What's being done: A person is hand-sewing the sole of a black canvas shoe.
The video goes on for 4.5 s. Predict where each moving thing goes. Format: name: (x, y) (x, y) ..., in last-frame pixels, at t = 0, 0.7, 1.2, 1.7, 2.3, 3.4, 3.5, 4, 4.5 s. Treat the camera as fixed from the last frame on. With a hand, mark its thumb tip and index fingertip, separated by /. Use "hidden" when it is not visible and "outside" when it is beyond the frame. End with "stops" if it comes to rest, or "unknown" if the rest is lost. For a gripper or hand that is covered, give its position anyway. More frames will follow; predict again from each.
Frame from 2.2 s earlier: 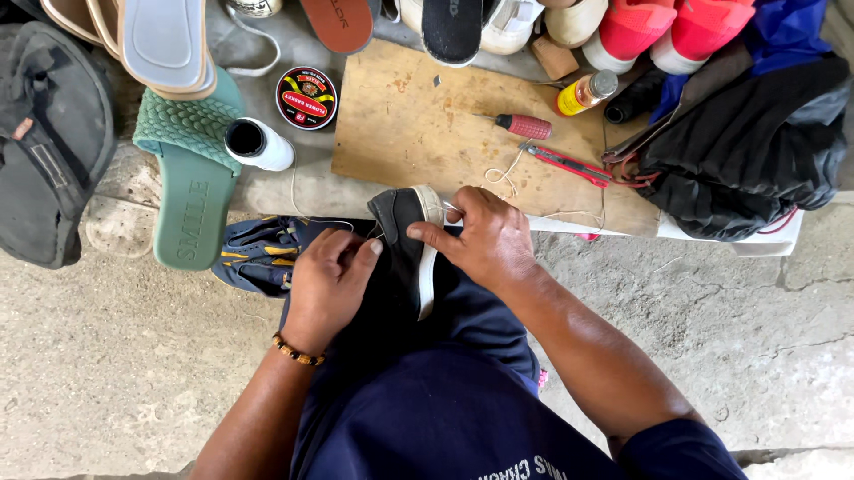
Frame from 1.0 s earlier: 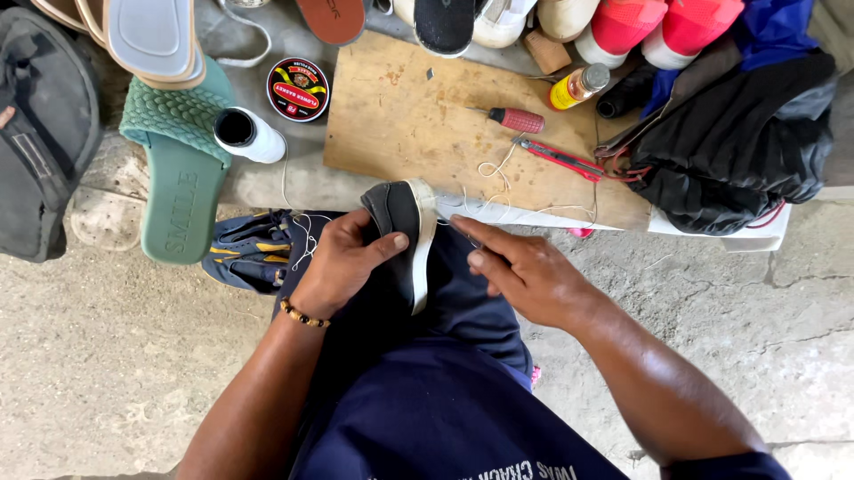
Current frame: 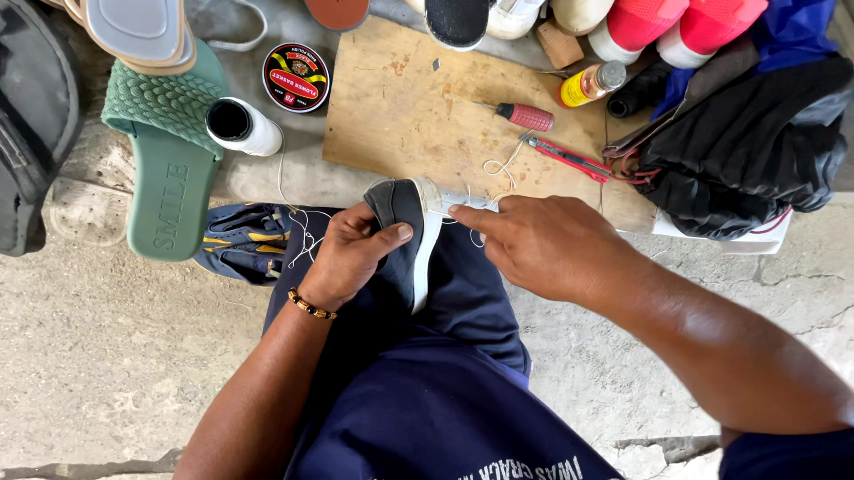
wooden-handled stitching awl: (454, 216) hidden hidden hidden hidden hidden hidden hidden (469, 169)
white sewing thread: (304, 240) (304, 240) (304, 240) (357, 224) (347, 198) (466, 182) (462, 171) (365, 228) (371, 207)
left hand: (406, 228)/(406, 212) (409, 228)/(411, 217) (415, 227)/(416, 218) (339, 240)/(341, 225) (391, 227)/(402, 227) (402, 219)/(406, 192) (399, 217)/(400, 186) (320, 263)/(329, 256) (394, 244)/(377, 217)
right hand: (492, 236)/(455, 216) (481, 220)/(441, 209) (466, 224)/(435, 214) (469, 223)/(471, 214) (441, 219)/(460, 211) (439, 213)/(464, 209) (424, 194)/(455, 200) (431, 180)/(459, 189) (488, 176)/(470, 168)

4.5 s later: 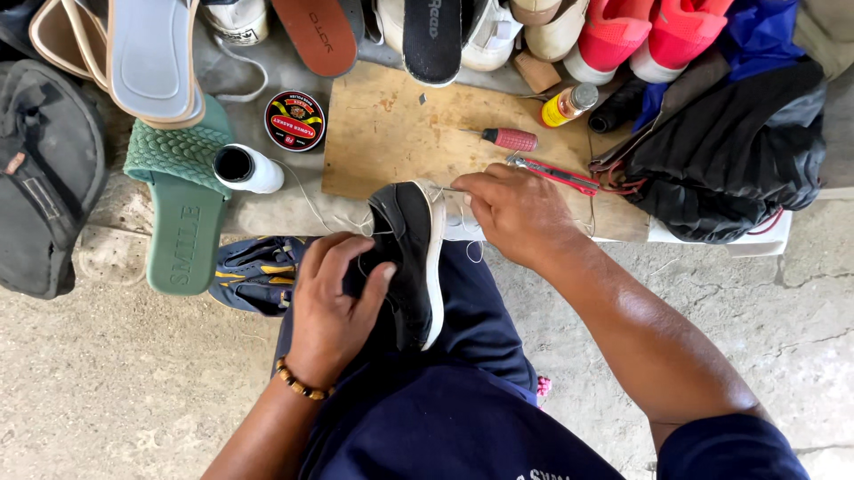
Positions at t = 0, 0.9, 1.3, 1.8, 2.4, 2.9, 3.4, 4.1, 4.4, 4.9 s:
black canvas shoe with white sole: (412, 264) (414, 260) (413, 260) (412, 261) (405, 259) (409, 260) (411, 267) (413, 304) (420, 305) (409, 302)
wooden-handled stitching awl: (456, 191) (461, 208) (615, 277) hidden hidden (471, 256) (473, 275) (538, 327) (560, 328) (568, 342)
white sewing thread: (367, 232) (465, 227) (576, 169) (465, 188) (373, 240) (455, 212) (470, 249) (492, 275) (504, 279) (489, 255)
left hand: (388, 265)/(370, 241) (402, 237)/(396, 238) (404, 234)/(400, 239) (402, 236)/(393, 247) (359, 248)/(338, 282) (362, 239)/(342, 225) (416, 260)/(400, 257) (406, 321)/(390, 346) (408, 272)/(397, 262) (402, 263)/(406, 256)
right hand: (475, 196)/(457, 189) (477, 213)/(462, 204) (690, 205)/(670, 179) (416, 225)/(439, 196) (412, 216)/(452, 224) (466, 219)/(463, 213) (465, 291)/(464, 262) (529, 336)/(527, 304) (548, 328)/(552, 324) (551, 346)/(555, 317)

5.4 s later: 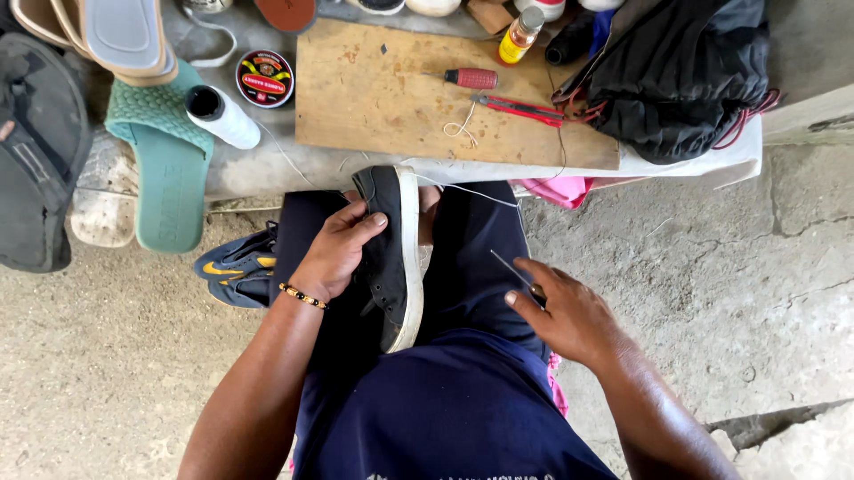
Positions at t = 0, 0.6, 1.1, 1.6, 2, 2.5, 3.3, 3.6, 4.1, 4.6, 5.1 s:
black canvas shoe with white sole: (392, 256) (393, 239) (400, 259) (399, 245) (399, 250) (400, 251) (397, 236) stops
wooden-handled stitching awl: (530, 287) (512, 259) (490, 255) (451, 198) (441, 194) (433, 184) (431, 179) (424, 177) (423, 176) hidden hidden
left hand: (390, 216)/(390, 212) (383, 201)/(377, 215) (389, 227)/(385, 238) (405, 207)/(400, 203) (398, 216)/(398, 202) (398, 223)/(396, 207) (398, 213)/(396, 195) stops
right hand: (507, 295)/(514, 262) (494, 270)/(498, 240) (496, 268)/(487, 253) (461, 210)/(440, 186) (462, 204)/(436, 187) (467, 192)/(434, 182) (465, 181)/(435, 178) (463, 174)/(429, 176) (461, 172)/(428, 174) (457, 173)/(421, 176) (448, 179)/(419, 184)

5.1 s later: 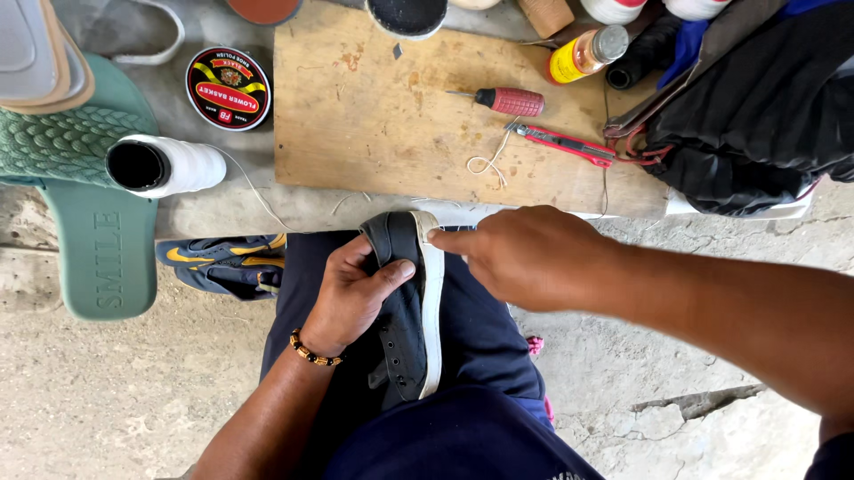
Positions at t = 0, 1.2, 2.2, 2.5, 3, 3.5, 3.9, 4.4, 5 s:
wooden-handled stitching awl: hidden hidden hidden hidden (454, 234) (470, 249) (769, 295) (615, 284) (489, 275)
white sewing thread: (274, 213) (284, 247) (454, 229) (315, 261) (354, 247) (453, 239) (675, 214) (442, 229) (452, 220)
left hand: (411, 263)/(409, 242) (371, 244)/(384, 236) (374, 250)/(381, 228) (234, 291)/(242, 271) (342, 287)/(335, 259) (389, 268)/(367, 266) (393, 266)/(386, 272) (390, 261)/(369, 287) (356, 283)/(346, 291)
right hand: (479, 255)/(438, 243) (446, 248)/(465, 239) (431, 253)/(460, 247) (417, 259)/(449, 258) (475, 233)/(456, 230) (488, 250)/(467, 245) outside (413, 260)/(450, 253) (459, 235)/(470, 224)

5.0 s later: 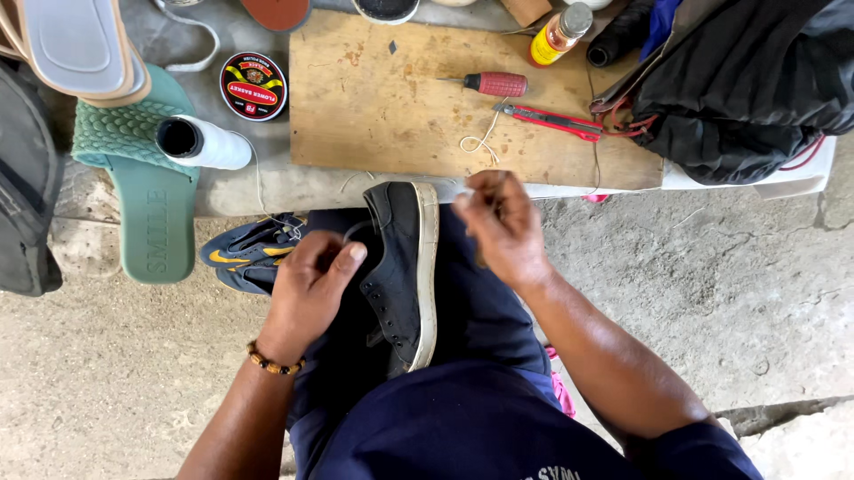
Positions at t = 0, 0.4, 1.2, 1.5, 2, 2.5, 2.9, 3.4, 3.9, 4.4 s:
wooden-handled stitching awl: (483, 243) (451, 225) (446, 217) (438, 214) hidden hidden hidden hidden hidden (436, 211)
white sewing thread: (451, 197) (309, 232) (309, 232) (309, 232) (309, 232) (309, 232) (309, 232) (309, 232) (346, 241) (318, 192)
left hand: (359, 245)/(352, 257) (420, 236)/(411, 236) (410, 234)/(410, 215) (412, 236)/(409, 221) (411, 232)/(410, 221) (411, 233)/(409, 218) (412, 234)/(405, 223) (412, 235)/(405, 226) (322, 251)/(337, 248) (387, 227)/(398, 200)
right hand: (453, 205)/(464, 196) (480, 248)/(455, 222) (486, 236)/(452, 213) (482, 223)/(448, 214) (485, 220)/(445, 210) (476, 221)/(438, 214) (471, 225)/(432, 208) (457, 220)/(428, 214) (451, 218)/(457, 214) (437, 213)/(463, 207)

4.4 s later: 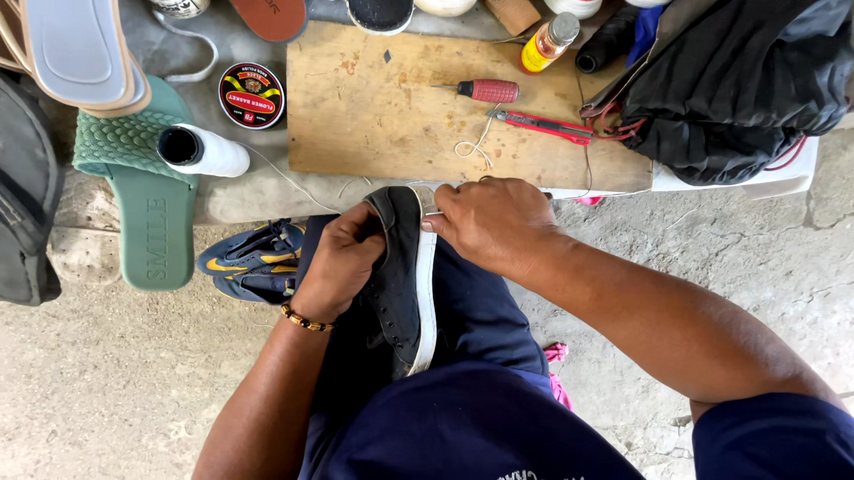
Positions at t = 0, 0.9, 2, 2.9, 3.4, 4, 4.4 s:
wooden-handled stitching awl: (432, 216) hidden (448, 222) (712, 259) (581, 251) (481, 244) (450, 237)
white sewing thread: (315, 200) (344, 237) (431, 218) (641, 148) (436, 210) (448, 206) (310, 242)
left hand: (384, 233)/(394, 207) (309, 249)/(330, 220) (370, 238)/(359, 227) (382, 235)/(384, 233) (375, 228)/(354, 251) (365, 233)/(361, 236) (405, 243)/(404, 231)
right hand: (434, 218)/(459, 212) (413, 240)/(443, 238) (458, 225)/(447, 219) (799, 251)/outside (404, 234)/(446, 239) (474, 210)/(469, 203) (467, 254)/(442, 218)

